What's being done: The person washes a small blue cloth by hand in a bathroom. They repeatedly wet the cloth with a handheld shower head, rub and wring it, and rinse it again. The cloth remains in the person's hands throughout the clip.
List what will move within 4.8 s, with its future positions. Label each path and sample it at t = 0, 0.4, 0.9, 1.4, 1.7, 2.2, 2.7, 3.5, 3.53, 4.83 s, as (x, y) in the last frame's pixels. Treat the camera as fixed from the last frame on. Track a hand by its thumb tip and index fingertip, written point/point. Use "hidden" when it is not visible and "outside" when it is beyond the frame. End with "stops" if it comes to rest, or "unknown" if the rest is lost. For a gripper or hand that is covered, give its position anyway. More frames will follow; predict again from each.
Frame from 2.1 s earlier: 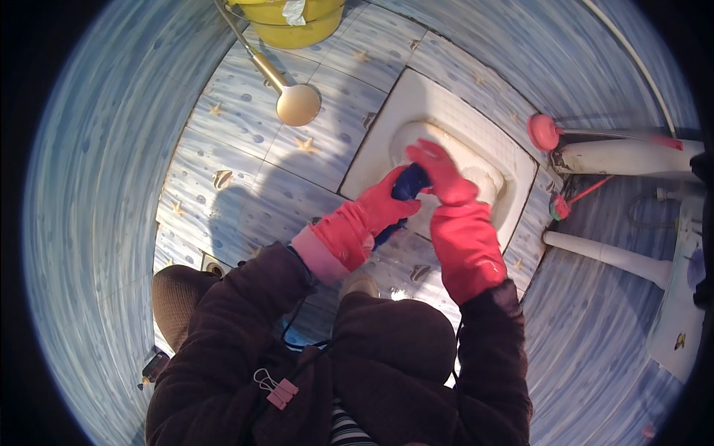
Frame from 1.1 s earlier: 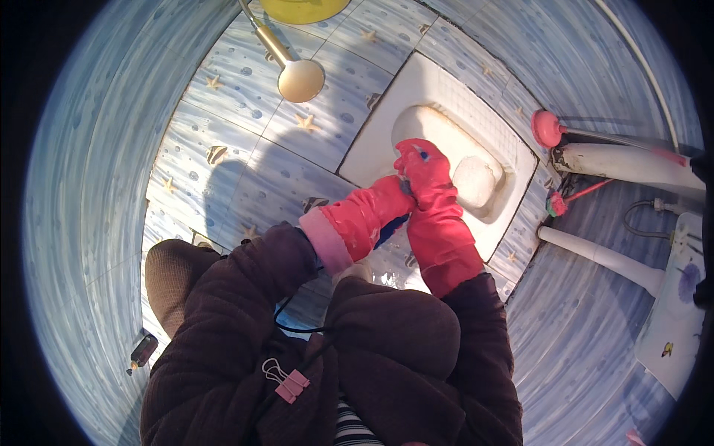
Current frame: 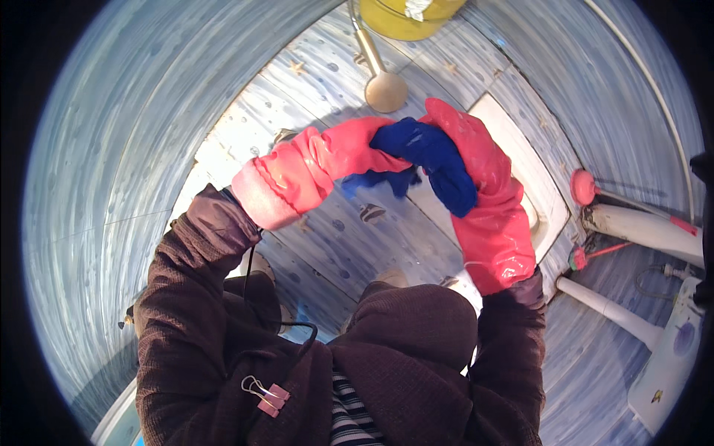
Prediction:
blue cloth: (424, 156) (307, 184) (329, 135) (337, 128) (346, 136) (338, 138) (263, 162) (263, 162) (263, 162) (321, 157)
gold handheld shower head: (384, 87) (384, 87) (384, 87) (384, 87) (370, 97) (359, 91) (365, 65) (391, 98) (392, 101) (342, 103)
left hand: (401, 172)/(410, 145) (346, 152)/(348, 167) (302, 140)/(300, 127) (369, 71)/(386, 56) (360, 68)/(354, 66) (318, 106)/(310, 104) (326, 94)/(319, 99) (339, 121)/(335, 113) (339, 124)/(335, 115) (299, 122)/(296, 113)
right hand: (436, 137)/(431, 119) (376, 188)/(367, 133) (400, 153)/(402, 140) (347, 162)/(341, 139) (355, 171)/(346, 157) (384, 141)/(396, 127) (418, 106)/(420, 98) (352, 107)/(360, 98) (357, 106)/(364, 96) (367, 135)/(378, 127)

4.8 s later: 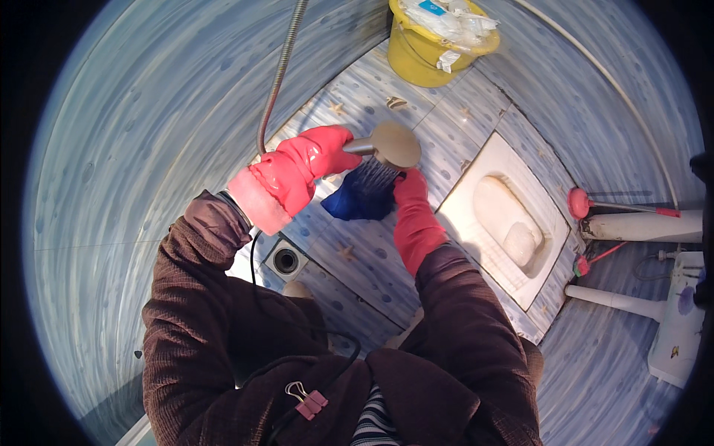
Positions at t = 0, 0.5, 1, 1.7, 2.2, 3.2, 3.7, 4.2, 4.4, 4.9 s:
blue cloth: (364, 194) (411, 158) (382, 186) (382, 186) (380, 191) (389, 182) (381, 202) (386, 170) (376, 182) (384, 184)
gold handheld shower head: (390, 145) (391, 88) (396, 148) (406, 112) (401, 126) (403, 127) (407, 129) (403, 113) (417, 115) (408, 123)
left hand: (357, 161)/(349, 153) (369, 116)/(357, 117) (364, 164)/(354, 158) (377, 136)/(368, 133) (371, 150)/(361, 146) (375, 148)/(362, 137) (379, 148)/(368, 139) (378, 137)/(368, 132) (389, 139)/(379, 132) (381, 146)/(369, 136)
right hand: (397, 174)/(406, 166) (453, 136)/(447, 116) (413, 164)/(432, 152) (426, 156)/(428, 146) (391, 163)/(398, 159) (391, 160)/(398, 152) (362, 204)/(367, 190) (415, 162)/(411, 156) (382, 191)/(389, 164) (389, 160)/(399, 160)

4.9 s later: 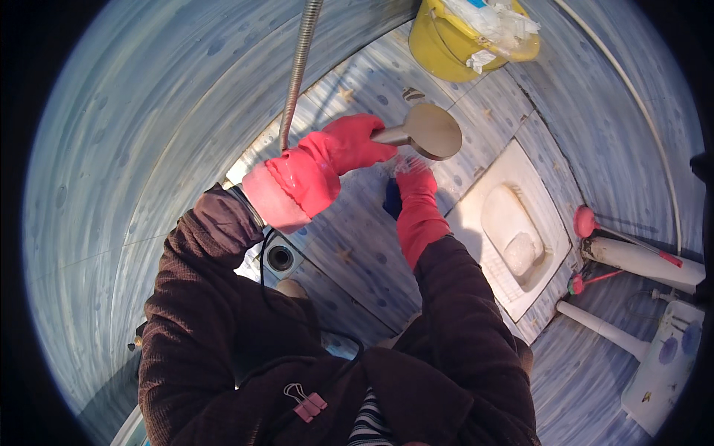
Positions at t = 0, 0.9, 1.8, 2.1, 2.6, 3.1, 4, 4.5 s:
blue cloth: (394, 196) (385, 194) (399, 184) (388, 221) (389, 206) (395, 200) (384, 219) (389, 224)
gold handheld shower head: (427, 132) (427, 130) (426, 132) (436, 129) (430, 135) (446, 136) (436, 132) (447, 135)
left hand: (395, 153)/(382, 138) (394, 152)/(382, 137) (396, 155)/(384, 141) (402, 155)/(389, 138) (398, 157)/(385, 144) (412, 158)/(400, 139) (406, 155)/(393, 138) (415, 154)/(401, 141)
right hand: (398, 159)/(408, 158) (404, 156)/(405, 155) (397, 154)/(407, 143) (387, 182)/(409, 157) (398, 162)/(404, 160) (373, 202)/(378, 175) (381, 177)/(388, 165) (376, 216)/(390, 201)

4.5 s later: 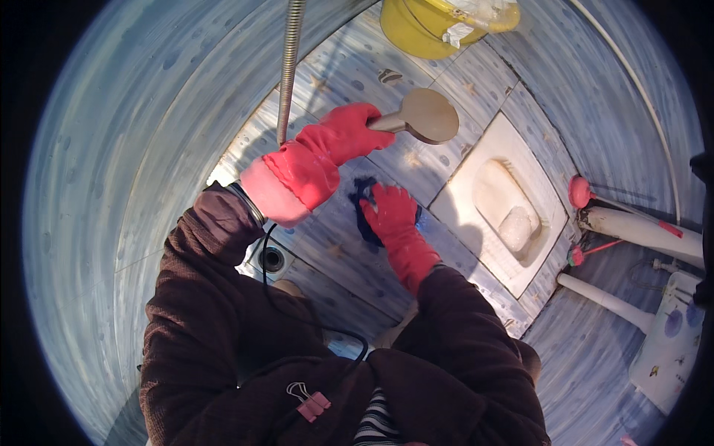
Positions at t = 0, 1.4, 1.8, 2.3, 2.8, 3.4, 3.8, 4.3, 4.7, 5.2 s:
blue cloth: (373, 210) (390, 181) (387, 178) (380, 183) (394, 183) (395, 179) (395, 197) (386, 205) (380, 179) (396, 185)
gold handheld shower head: (424, 116) (410, 125) (403, 118) (414, 123) (416, 118) (408, 123) (418, 132) (415, 118) (413, 127) (418, 128)
left hand: (393, 138)/(380, 126) (377, 147)/(365, 129) (373, 143)/(362, 131) (382, 147)/(369, 129) (383, 142)/(372, 128) (377, 149)/(366, 136) (384, 151)/(373, 137) (383, 142)/(372, 130) (381, 150)/(369, 139) (384, 149)/(373, 133)
right hand: (365, 203)/(377, 187) (363, 179)/(365, 159) (395, 138)/(403, 127) (377, 170)/(382, 165) (417, 148)/(417, 141) (395, 138)/(400, 127) (381, 185)/(388, 167) (391, 176)/(396, 156) (387, 139)/(393, 129) (368, 169)/(377, 149)

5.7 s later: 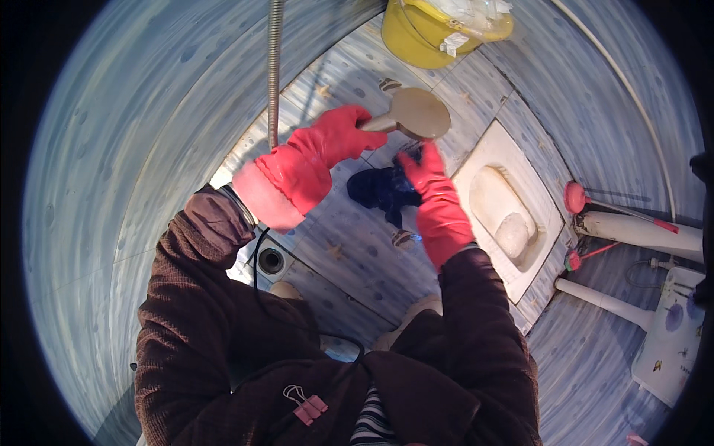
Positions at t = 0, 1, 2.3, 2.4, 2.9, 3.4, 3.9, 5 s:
blue cloth: (387, 187) (389, 180) (386, 185) (383, 179) (423, 145) (468, 130) (439, 135) (463, 155)
gold handheld shower head: (414, 115) (412, 133) (421, 121) (419, 122) (419, 78) (415, 76) (449, 75) (537, 11)
left hand: (386, 142)/(374, 130) (381, 155)/(368, 139) (391, 148)/(378, 134) (388, 146)/(375, 134) (390, 112)/(375, 101) (392, 109)/(377, 104) (418, 113)/(404, 105) (512, 66)/(485, 68)
right hand: (400, 156)/(412, 140) (377, 159)/(385, 143) (410, 157)/(434, 154) (383, 168)/(415, 159) (458, 124)/(452, 122) (548, 84)/(526, 70) (503, 99)/(487, 90) (491, 81)/(481, 82)

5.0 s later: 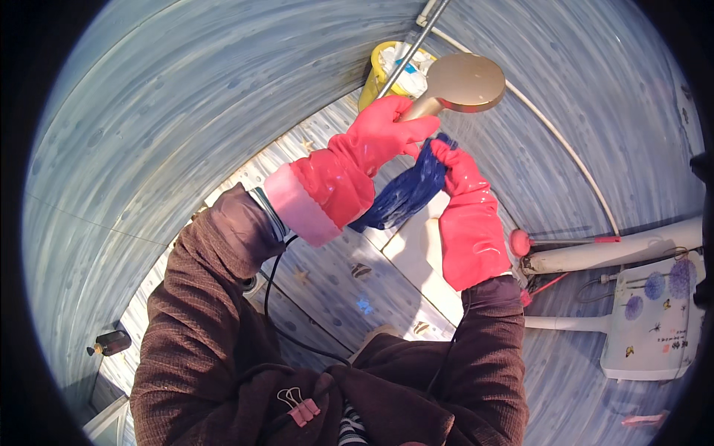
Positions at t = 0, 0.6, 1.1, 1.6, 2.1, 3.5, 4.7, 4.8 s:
blue cloth: (411, 187) (418, 186) (440, 172) (438, 181) (437, 190) (444, 184) (447, 195) (445, 197)
gold handheld shower head: (460, 85) (465, 90) (464, 98) (471, 103) (484, 140) (476, 119) (461, 170) (457, 170)
left hand: (439, 122)/(426, 126) (440, 125)/(426, 128) (436, 131)/(420, 132) (444, 135)/(432, 134) (448, 167)/(437, 157) (445, 151)/(434, 146) (423, 194)/(414, 184) (420, 193)/(411, 184)
right hand: (435, 139)/(429, 140) (445, 155)/(429, 149) (449, 152)/(468, 144) (427, 162)/(433, 143) (416, 174)/(415, 157) (448, 149)/(455, 124) (456, 151)/(462, 125) (456, 150)/(462, 125)

